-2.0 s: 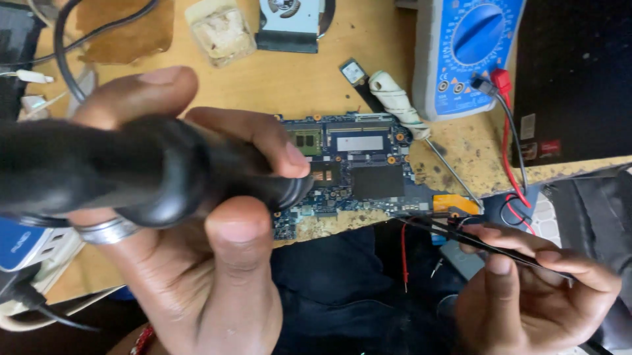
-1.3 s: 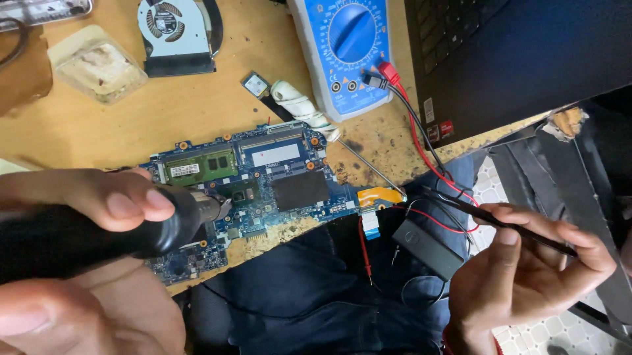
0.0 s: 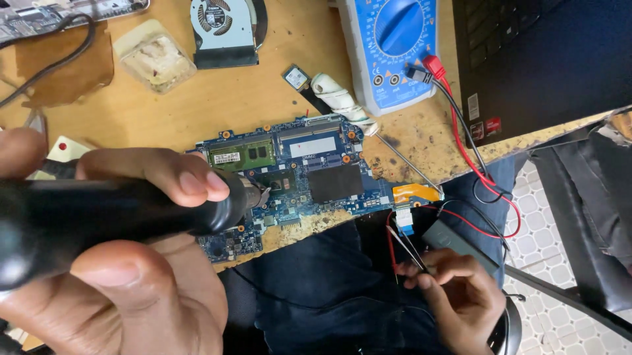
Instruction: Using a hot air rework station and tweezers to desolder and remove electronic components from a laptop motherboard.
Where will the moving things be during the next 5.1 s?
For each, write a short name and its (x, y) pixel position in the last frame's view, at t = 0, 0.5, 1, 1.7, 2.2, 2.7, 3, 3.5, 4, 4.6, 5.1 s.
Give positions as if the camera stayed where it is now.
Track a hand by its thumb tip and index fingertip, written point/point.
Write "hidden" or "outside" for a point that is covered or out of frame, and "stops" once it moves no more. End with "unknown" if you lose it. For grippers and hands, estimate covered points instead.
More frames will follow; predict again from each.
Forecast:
black hot air gun: (123, 214) (118, 224) (117, 229) (118, 226) (49, 226) (90, 205) (77, 201) (91, 190) (78, 194) (67, 193) (101, 191)
black tweezers: (413, 253) hidden hidden hidden (375, 274) (455, 263) (405, 238) (371, 229) (349, 215) (347, 215) (398, 237)
left hand: (102, 201)/(44, 116) (97, 207)/(43, 120) (79, 220)/(36, 136) (71, 226)/(36, 141) (60, 260)/(1, 144) (86, 247)/(74, 127) (84, 236)/(48, 127) (98, 224)/(55, 111) (90, 224)/(40, 114) (78, 228)/(28, 111) (112, 229)/(66, 118)
right hand: (423, 278)/(433, 283) (404, 255)/(393, 214) (393, 257)/(378, 229) (398, 267)/(393, 237) (397, 286)/(389, 282) (478, 296)/(470, 270) (408, 250)/(406, 233) (374, 229)/(381, 225) (346, 212)/(354, 210) (344, 214)/(351, 211) (406, 251)/(401, 223)

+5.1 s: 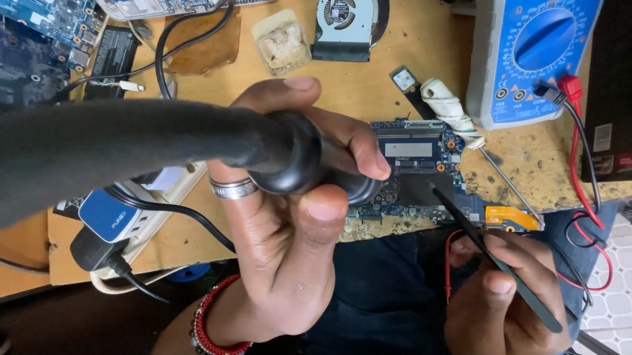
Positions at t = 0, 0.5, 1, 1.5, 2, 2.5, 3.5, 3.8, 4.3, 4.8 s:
black hot air gun: (309, 160) (314, 173) (309, 162) (323, 170) (331, 173) (301, 159) (261, 147) (260, 150) (259, 151) (254, 152)
black tweezers: (492, 257) (566, 274) (587, 277) (573, 278) (575, 271) (539, 287) (354, 246) (352, 242) stops
left hand: (323, 192)/(288, 95) (340, 202)/(305, 106) (335, 188)/(295, 104) (348, 197)/(316, 114) (346, 205)/(326, 111) (324, 189)/(301, 101) (290, 181)/(243, 111) (294, 180)/(227, 108) (291, 184)/(227, 108) (288, 184)/(232, 113)
right hand: (504, 274)/(494, 244) (545, 249)/(562, 258) (566, 257)/(591, 266) (562, 273)/(572, 256) (579, 282)/(585, 265) (520, 274)/(529, 263) (341, 260)/(330, 238) (338, 254)/(329, 232) (343, 250)/(332, 239) (345, 256)/(327, 236)

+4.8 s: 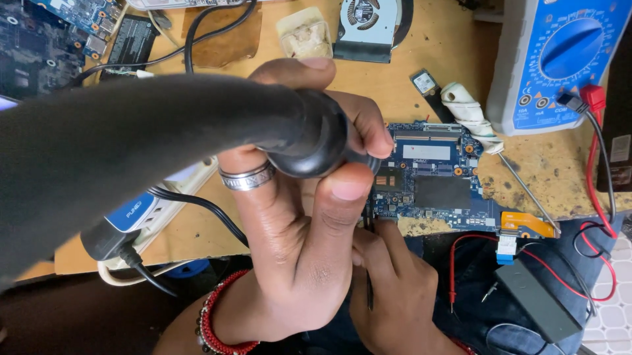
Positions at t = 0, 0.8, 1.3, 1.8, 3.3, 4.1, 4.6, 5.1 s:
black hot air gun: (319, 138) (312, 138) (340, 144) (370, 150) (396, 156) (397, 167) stops
black tweezers: (370, 242) (383, 222) (473, 265) (538, 274) (590, 243) (530, 221) (506, 216) (505, 219)
left hand: (351, 172)/(300, 98) (347, 174)/(299, 96) (370, 175)/(328, 93) (396, 179)/(364, 88) (418, 185)/(396, 111) (426, 199)/(403, 128) (425, 202)/(400, 128) (421, 198)/(397, 124)
right hand: (365, 255)/(348, 233) (376, 251)/(358, 234) (479, 297)/(458, 271) (538, 291)/(543, 276) (594, 264)/(582, 242) (541, 221)/(523, 207) (499, 212)/(487, 212) (497, 212)/(485, 212)

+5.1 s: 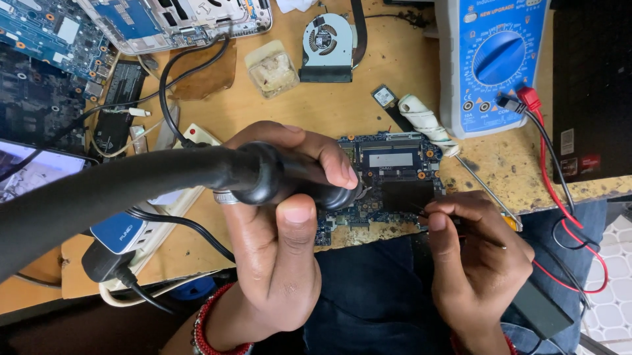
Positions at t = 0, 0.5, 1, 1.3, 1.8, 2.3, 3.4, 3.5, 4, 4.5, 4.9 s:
black hot air gun: (285, 178) (288, 177) (286, 175) (282, 173) (266, 172) (257, 169) (262, 173) stops
black tweezers: (449, 217) (443, 211) stops
left hand: (294, 202)/(298, 145) (300, 199)/(298, 145) (295, 196)/(296, 142) (295, 194)/(294, 140) (280, 192)/(278, 135) (269, 190)/(265, 128) (276, 195)/(272, 131) (272, 194)/(269, 130) (278, 194)/(275, 131) (281, 195)/(278, 132) (277, 196)/(272, 131)

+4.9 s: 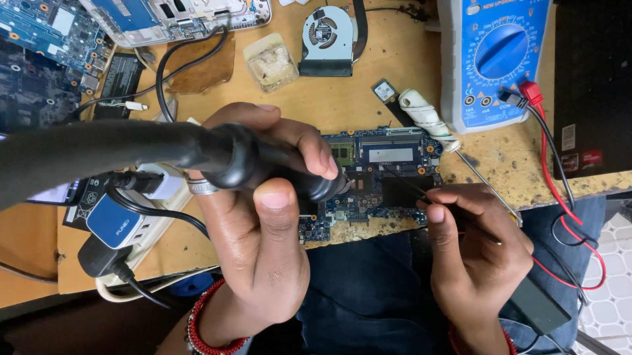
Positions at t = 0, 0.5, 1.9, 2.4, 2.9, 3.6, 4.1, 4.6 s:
black hot air gun: (262, 163) (262, 161) (281, 165) (283, 166) (288, 166) (282, 164) stops
left hand: (274, 187)/(269, 121) (272, 182)/(269, 122) (293, 190)/(289, 131) (297, 191)/(292, 135) (301, 189)/(295, 135) (293, 185)/(287, 134) (289, 181)/(283, 132) (294, 188)/(285, 136)

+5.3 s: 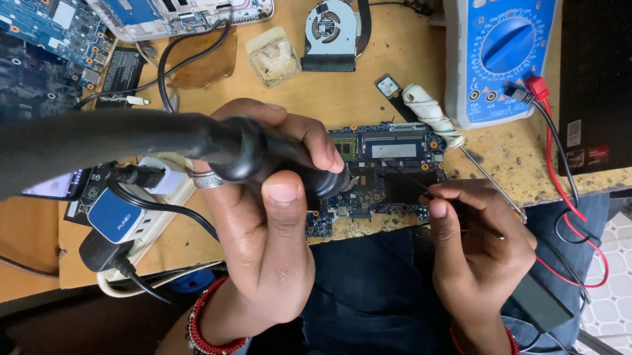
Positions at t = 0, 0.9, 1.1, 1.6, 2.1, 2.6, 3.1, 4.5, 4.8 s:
black hot air gun: (269, 158) (248, 151) (252, 152) (253, 153) (246, 155) (259, 158) (271, 162) (302, 170) (301, 172)
black tweezers: (442, 198) (441, 199) (442, 199) (442, 199) (442, 199) (443, 199) (443, 199) (449, 205) (452, 211)
left hand: (285, 179)/(277, 122) (266, 167)/(252, 113) (268, 168)/(255, 115) (268, 170)/(261, 119) (262, 174)/(255, 121) (274, 178)/(268, 125) (287, 183)/(281, 127) (318, 194)/(319, 137) (319, 195)/(316, 135)

